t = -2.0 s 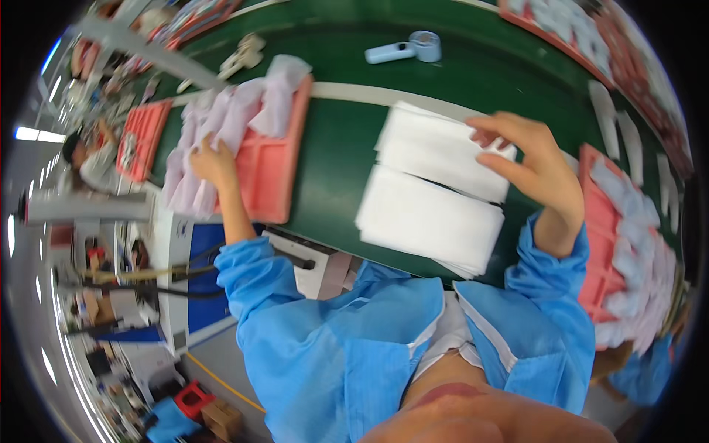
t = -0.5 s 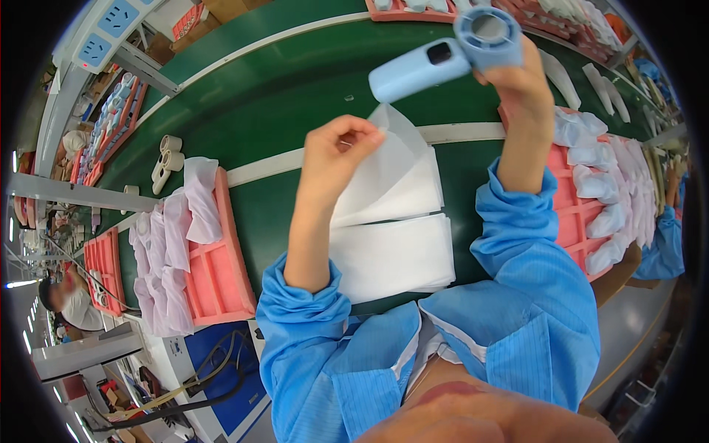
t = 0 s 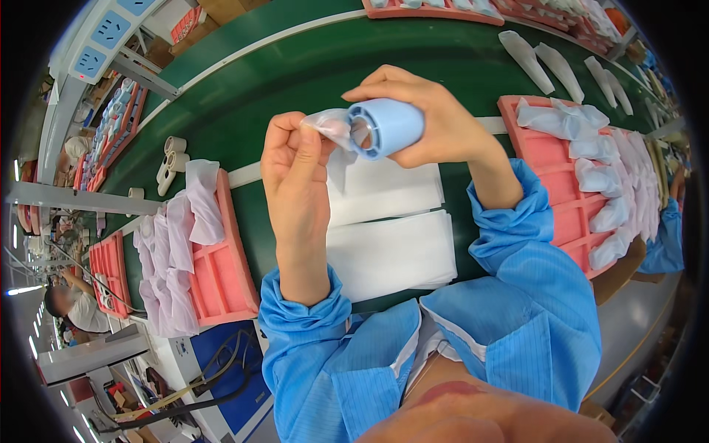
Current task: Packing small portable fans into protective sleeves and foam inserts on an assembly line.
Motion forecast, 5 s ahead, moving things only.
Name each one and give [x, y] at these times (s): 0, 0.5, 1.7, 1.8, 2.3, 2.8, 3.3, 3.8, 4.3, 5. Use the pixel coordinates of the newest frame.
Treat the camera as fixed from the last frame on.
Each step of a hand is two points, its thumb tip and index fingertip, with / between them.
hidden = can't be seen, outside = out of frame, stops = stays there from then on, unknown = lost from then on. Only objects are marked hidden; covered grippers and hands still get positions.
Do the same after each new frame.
light blue handheld fan: [382, 127] [369, 102] [337, 90] [333, 91] [544, 117] [552, 145] [549, 142] [561, 145] stops
cream handheld fan: [172, 167] [172, 167] [172, 167] [172, 167] [172, 167] [172, 167] [172, 167] [172, 167] [299, 96] [504, 65]
translucent white sleeve: [332, 138] [347, 103] [335, 88] [332, 92] [538, 118] [551, 144] [549, 142] [561, 145] stops
left hand: [311, 124]/[312, 116] [367, 147]/[383, 127] [333, 136]/[314, 140] [313, 131]/[301, 131] [248, 129]/[256, 121] [266, 127]/[269, 117] [318, 120]/[318, 111] [222, 115]/[194, 113] [313, 104]/[279, 76] [417, 174]/[404, 172]
right hand: [395, 155]/[354, 104] [363, 123]/[358, 63] [359, 128]/[362, 96] [355, 139]/[357, 103] [531, 127]/[522, 121] [555, 131]/[577, 118] [555, 116]/[550, 98] [528, 53]/[526, 27] [396, 105]/[384, 55] [477, 90]/[485, 47]

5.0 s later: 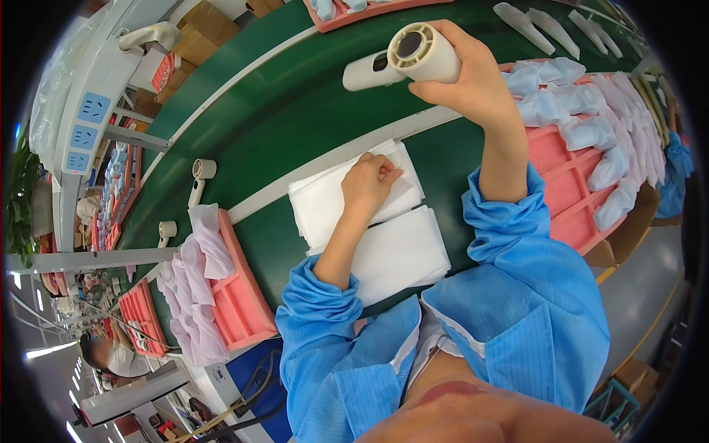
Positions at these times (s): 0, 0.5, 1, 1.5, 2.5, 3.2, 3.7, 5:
cream handheld fan: [404, 59] [375, 135] [307, 162] [263, 196] [371, 53] [402, 49] stops
cream handheld fan: [201, 178] [201, 178] [201, 178] [201, 178] [201, 178] [325, 114] [399, 55] [322, 136]
translucent white sleeve: [346, 190] [335, 178] [296, 149] [277, 168] [372, 53] [402, 49] stops
translucent white sleeve: hidden hidden hidden hidden [350, 195] [350, 195] [350, 195] [319, 129]
left hand: [399, 174]/[386, 175] [317, 158]/[318, 158] [329, 175]/[326, 173] [328, 178]/[266, 147] [254, 132]/[225, 134] [337, 122]/[284, 90] [398, 177]/[389, 173] [351, 162]/[342, 151]
right hand: [417, 83]/[415, 36] [419, 155]/[378, 109] [336, 177]/[292, 126] [334, 183]/[304, 110] [398, 81]/[395, 55] [334, 135]/[317, 90] [398, 70]/[400, 26] [338, 138]/[314, 79]

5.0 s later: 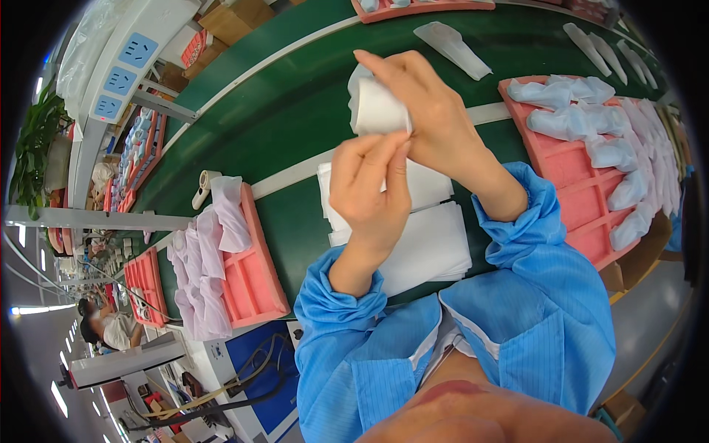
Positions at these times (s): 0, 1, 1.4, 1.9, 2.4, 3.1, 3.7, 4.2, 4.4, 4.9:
cream handheld fan: [380, 109] [262, 128] [392, 45] [473, 48] stops
cream handheld fan: [204, 187] [204, 187] [204, 187] [255, 148] [391, 92] [483, 57] [399, 121] [365, 115] [355, 117] [322, 109]
translucent white sleeve: [371, 105] [277, 121] [395, 44] [473, 48] stops
translucent white sleeve: hidden hidden [389, 182] [389, 182] [389, 182] [383, 183] [357, 143] [363, 106] [360, 119] [329, 104]
left hand: [394, 144]/[389, 131] [336, 135]/[313, 137] [237, 130]/[205, 135] [269, 150]/[261, 127] [372, 114]/[339, 81] [418, 166]/[409, 168] [339, 126]/[351, 128] [389, 146]/[390, 143] [381, 140]/[351, 103] [331, 144]/[285, 127]
right hand: [383, 120]/[369, 59] [371, 141]/[363, 106] [421, 72]/[426, 48] [407, 80]/[404, 57] [373, 119]/[360, 81] [463, 70]/[464, 30] [408, 142]/[379, 95] [374, 123]/[365, 61] [367, 143]/[363, 83] [375, 133]/[368, 101]

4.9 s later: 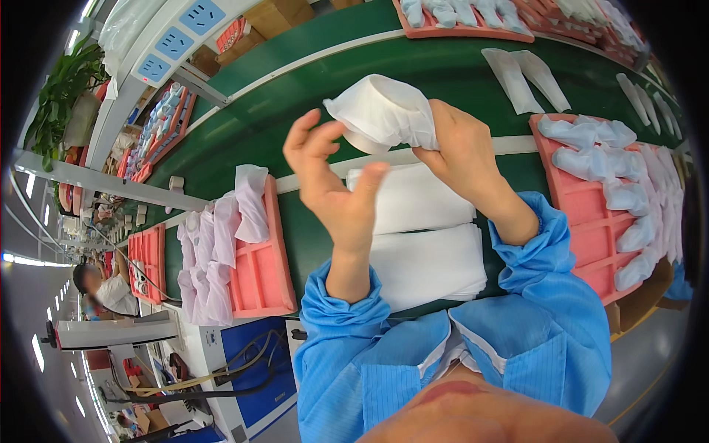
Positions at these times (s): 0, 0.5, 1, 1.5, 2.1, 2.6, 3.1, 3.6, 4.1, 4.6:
cream handheld fan: [382, 114] [372, 148] [466, 74] stops
translucent white sleeve: [382, 111] [371, 148] [466, 74] stops
left hand: [379, 149]/[337, 125] [309, 136]/[305, 134] [269, 402]/[275, 386] [292, 416]/[279, 433] [307, 390]/[282, 408] [279, 395]/[274, 403] [360, 406]/[346, 404] [371, 408]/[369, 403] [375, 400]/[364, 410] [378, 391]/[365, 400]
right hand: [415, 147]/[415, 115] [406, 178]/[401, 165] [443, 109]/[434, 96] [437, 117]/[430, 117] [436, 118]/[429, 118] [435, 118]/[428, 118] [455, 211]/[443, 201] [495, 306]/[480, 329] [477, 275]/[504, 359] [481, 281]/[507, 355]

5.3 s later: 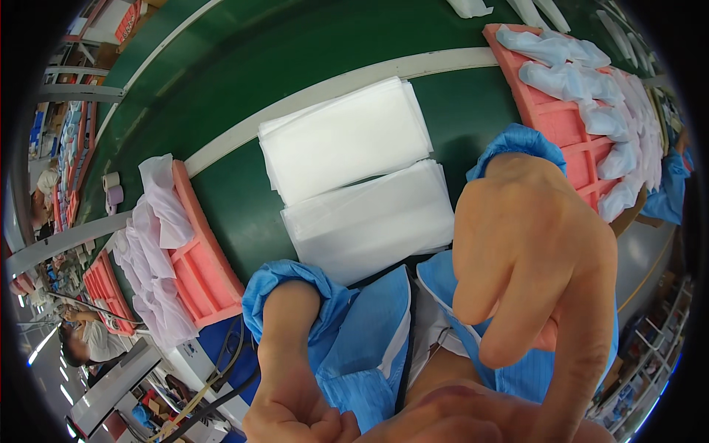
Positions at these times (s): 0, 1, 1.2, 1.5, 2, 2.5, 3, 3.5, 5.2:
left hand: outside outside outside outside outside [508, 318]/[526, 336] [589, 369]/[614, 380] [329, 369]/[330, 416] [94, 183]/[83, 189]

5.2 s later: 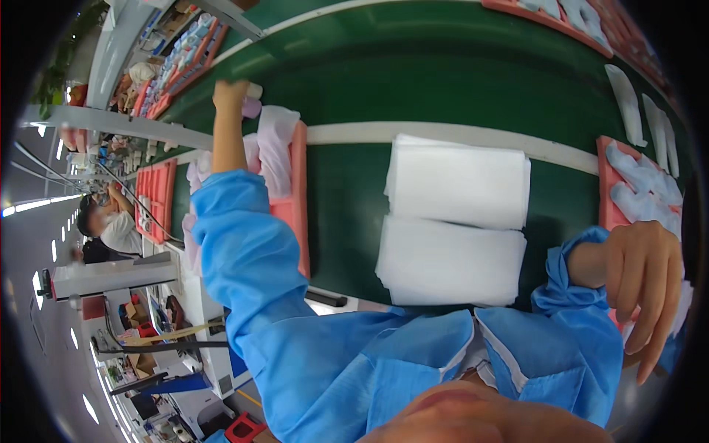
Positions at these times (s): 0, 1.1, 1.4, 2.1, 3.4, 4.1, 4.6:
lilac handheld fan: [249, 106] [552, 94] [580, 93] [564, 170] [542, 96] [509, 81] [500, 110]
translucent white sleeve: [459, 184] [459, 184] [459, 184] [497, 137] [537, 94] [515, 75] [503, 115]
left hand: [247, 81]/[231, 78] [549, 134]/[515, 63] [524, 190]/[519, 177] [508, 120]/[505, 120] [529, 164]/[544, 119] [499, 142]/[455, 86] [484, 133]/[453, 124]
right hand: [653, 345]/[638, 367] [573, 127]/[594, 92] [602, 140]/[619, 98] [597, 227]/[598, 160] [534, 120]/[559, 77] [521, 140]/[529, 107] [509, 178]/[513, 135]

